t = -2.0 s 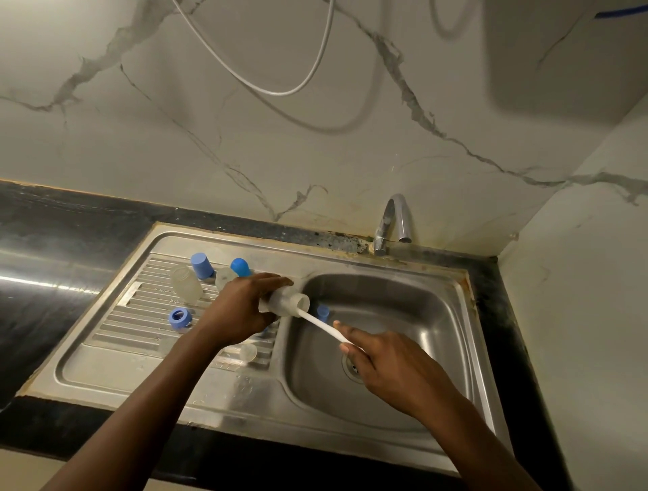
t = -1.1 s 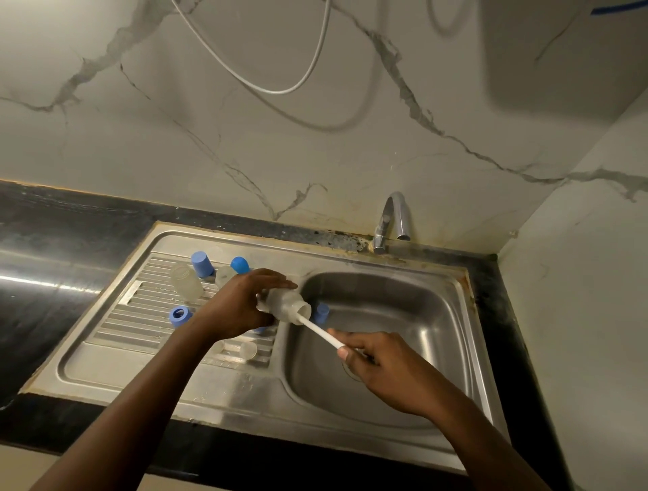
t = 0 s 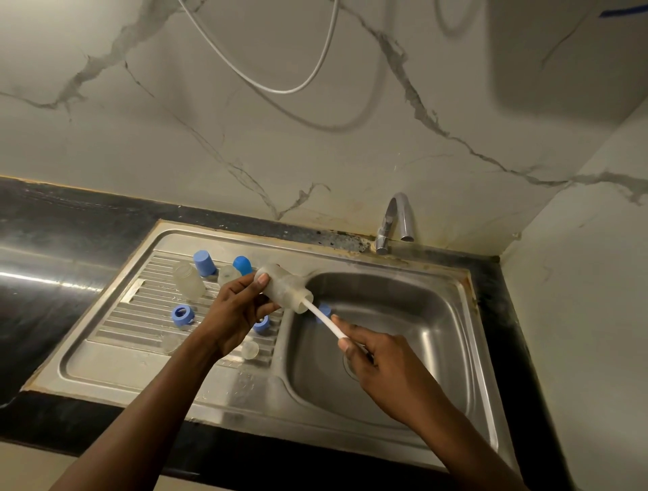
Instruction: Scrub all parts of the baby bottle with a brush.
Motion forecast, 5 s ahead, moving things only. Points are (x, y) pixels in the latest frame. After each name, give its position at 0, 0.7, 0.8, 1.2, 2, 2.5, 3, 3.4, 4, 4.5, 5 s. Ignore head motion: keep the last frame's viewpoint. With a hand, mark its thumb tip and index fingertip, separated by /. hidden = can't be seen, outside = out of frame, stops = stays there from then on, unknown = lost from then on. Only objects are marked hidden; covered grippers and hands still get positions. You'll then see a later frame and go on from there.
white bottle brush with grey bristles: (337, 332) (331, 342) (335, 338) (341, 331) (340, 331) (339, 343) (335, 346) (339, 349) (337, 342) (334, 346) (338, 349)
small translucent baby bottle: (283, 288) (284, 288) (284, 288) (282, 291) (281, 279) (277, 273) (272, 277) (266, 279) (259, 275) (259, 273) (252, 277)
left hand: (262, 277)/(276, 272) (264, 275)/(277, 268) (264, 275)/(277, 270) (261, 279)/(273, 272) (263, 262)/(272, 257) (260, 259)/(270, 255) (258, 263)/(266, 260) (247, 264)/(253, 263) (241, 261)/(247, 262) (241, 258)/(243, 259) (233, 261)/(236, 259)
right hand: (344, 338)/(333, 313) (338, 349)/(325, 326) (343, 344)/(329, 321) (350, 339)/(335, 315) (348, 332)/(337, 310) (345, 337)/(332, 314) (342, 345)/(327, 324) (347, 342)/(333, 321) (342, 345)/(328, 320) (339, 347)/(328, 322) (340, 356)/(330, 330)

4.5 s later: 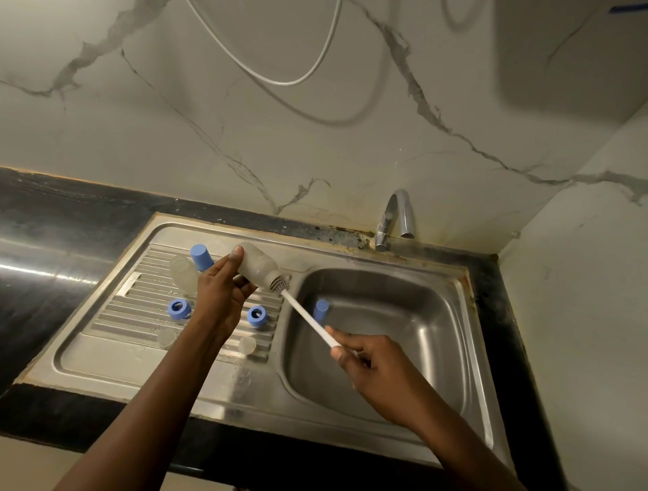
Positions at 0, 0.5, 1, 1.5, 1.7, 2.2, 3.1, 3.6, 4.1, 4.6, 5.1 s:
white bottle brush with grey bristles: (333, 342) (337, 346) (336, 332) (336, 316) (337, 321) (344, 318) (346, 319) (352, 314) (385, 316) (410, 344) (402, 347)
small translucent baby bottle: (257, 267) (250, 271) (254, 268) (267, 270) (266, 270) (277, 274) (281, 262) (301, 279) (309, 292) (322, 317) (323, 325)
left hand: (239, 252)/(241, 253) (231, 255)/(234, 253) (242, 259)/(242, 260) (259, 266)/(258, 267) (255, 264)/(253, 268) (263, 266)/(268, 276) (263, 266)/(283, 272) (287, 272)/(294, 282) (292, 293)/(299, 296) (325, 322)/(319, 317) (334, 335)/(322, 318)
right hand: (338, 343)/(327, 318) (339, 352)/(328, 326) (342, 341)/(334, 313) (338, 319)/(335, 293) (342, 328)/(337, 298) (347, 326)/(343, 296) (349, 324)/(345, 301) (358, 312)/(354, 291) (389, 317)/(384, 297) (414, 346)/(410, 325) (403, 347)/(398, 329)

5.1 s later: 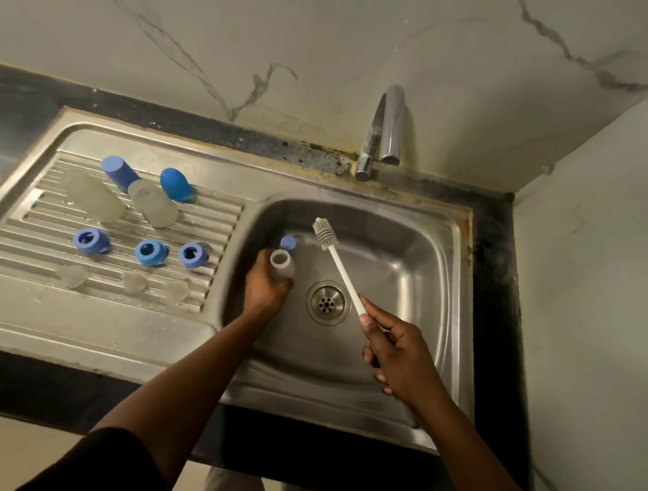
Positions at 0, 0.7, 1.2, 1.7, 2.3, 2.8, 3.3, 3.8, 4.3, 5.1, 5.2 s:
white bottle brush with grey bristles: (362, 312) (361, 307) (339, 312) (291, 308) (274, 331) (266, 303) (254, 317) (246, 330) (257, 317) (240, 317) (246, 311)
periwinkle blue bottle collar ring: (192, 255) (192, 255) (192, 255) (188, 252) (194, 230) (181, 218) (173, 228) (169, 227) (170, 226) (168, 232) (169, 232)
left hand: (293, 281)/(280, 259) (286, 280)/(277, 255) (244, 275)/(236, 251) (197, 256)/(189, 237) (178, 219)/(200, 226) (168, 201)/(192, 214) (158, 202)/(185, 221) (156, 203)/(181, 228) (157, 202)/(186, 223) (156, 206)/(183, 226) (154, 207)/(184, 228)
right hand: (364, 313)/(362, 288) (366, 307)/(363, 282) (343, 311)/(338, 283) (297, 308)/(292, 281) (275, 331)/(264, 301) (273, 313)/(263, 264) (262, 325)/(238, 296) (248, 342)/(234, 300) (261, 325)/(252, 288) (244, 328)/(235, 288) (250, 319)/(239, 283)

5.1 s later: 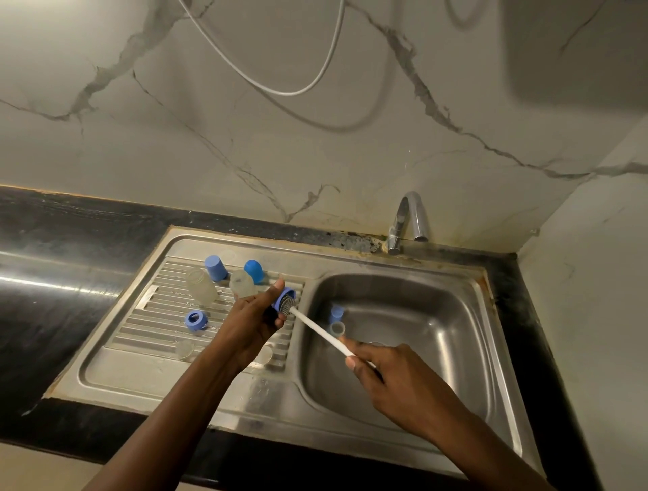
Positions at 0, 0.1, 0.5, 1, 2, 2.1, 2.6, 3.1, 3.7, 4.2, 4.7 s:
white bottle brush with grey bristles: (346, 351) (349, 346) (348, 350) (354, 344) (354, 347) (349, 355) (365, 341) (343, 331) (347, 331) (347, 339) (344, 334)
periwinkle blue bottle collar ring: (285, 301) (284, 301) (283, 294) (275, 290) (276, 296) (275, 299) (272, 284) (282, 286) (284, 283) (272, 279) (282, 282)
left hand: (281, 283)/(292, 296) (280, 284)/(291, 297) (277, 277)/(289, 291) (268, 276)/(282, 289) (270, 281)/(283, 295) (270, 282)/(282, 297) (264, 284)/(268, 276) (275, 285)/(280, 278) (272, 280)/(280, 277) (258, 276)/(269, 276) (281, 277)/(290, 279)
right hand: (352, 357)/(338, 333) (354, 351)/(341, 328) (353, 356)/(341, 326) (363, 350)/(352, 316) (360, 351)/(348, 333) (354, 360)/(343, 337) (367, 345)/(355, 324) (347, 335)/(336, 314) (349, 334)/(337, 315) (349, 343)/(339, 321) (344, 337)/(335, 317)

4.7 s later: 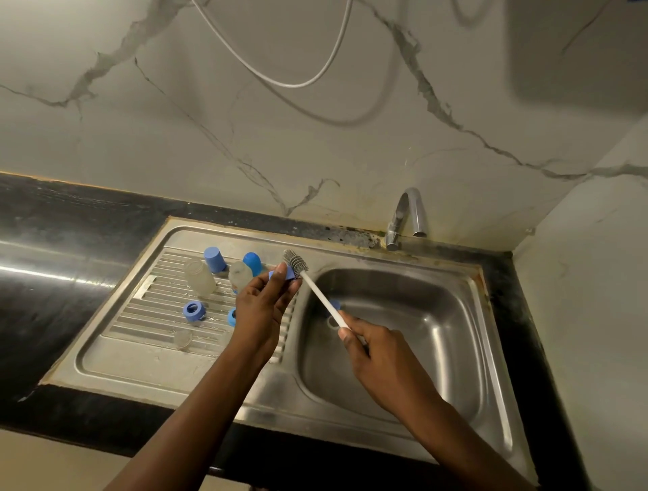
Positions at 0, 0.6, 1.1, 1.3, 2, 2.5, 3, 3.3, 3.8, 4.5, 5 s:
right hand: (343, 328)/(334, 308) (347, 330)/(337, 308) (354, 325)/(344, 304) (355, 336)/(346, 311) (348, 328)/(338, 307) (344, 330)/(337, 309) (346, 330)/(339, 310) (344, 342)/(338, 317) (347, 330)/(339, 312) (344, 338)/(336, 313) (348, 326)/(338, 303)

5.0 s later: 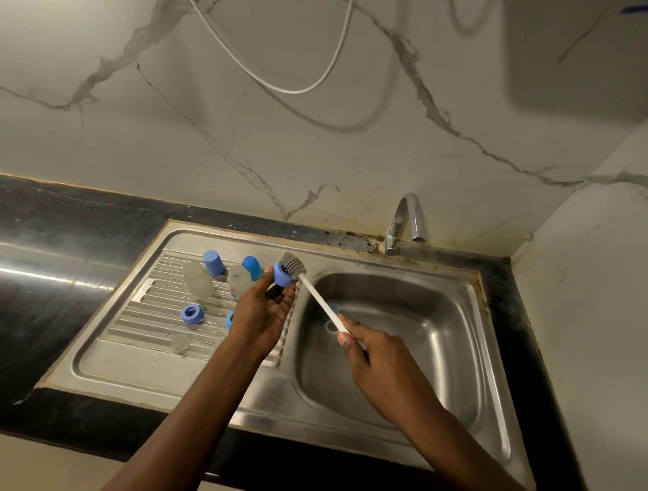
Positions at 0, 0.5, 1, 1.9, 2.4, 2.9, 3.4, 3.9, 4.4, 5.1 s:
white bottle brush with grey bristles: (343, 330) (350, 325) (352, 333) (356, 328) (361, 351) (396, 352) (410, 367) (413, 368) (394, 359) (360, 354)
periwinkle blue bottle collar ring: (282, 274) (301, 283) (295, 285) (308, 281) (294, 277) (327, 336) (323, 354) stops
left hand: (273, 270)/(289, 271) (290, 278)/(308, 279) (286, 279)/(299, 283) (298, 279)/(310, 282) (287, 274)/(302, 277) (326, 332)/(327, 334) (334, 357)/(338, 360) (326, 352)/(320, 353) (327, 350)/(324, 350) (265, 345)/(254, 341)
right hand: (346, 331)/(336, 309) (350, 330)/(343, 315) (353, 336)/(345, 318) (356, 333)/(348, 316) (362, 354)/(352, 330) (397, 356)/(386, 337) (412, 369)/(402, 347) (415, 371)/(404, 350) (396, 362)/(383, 343) (362, 359)/(348, 340)

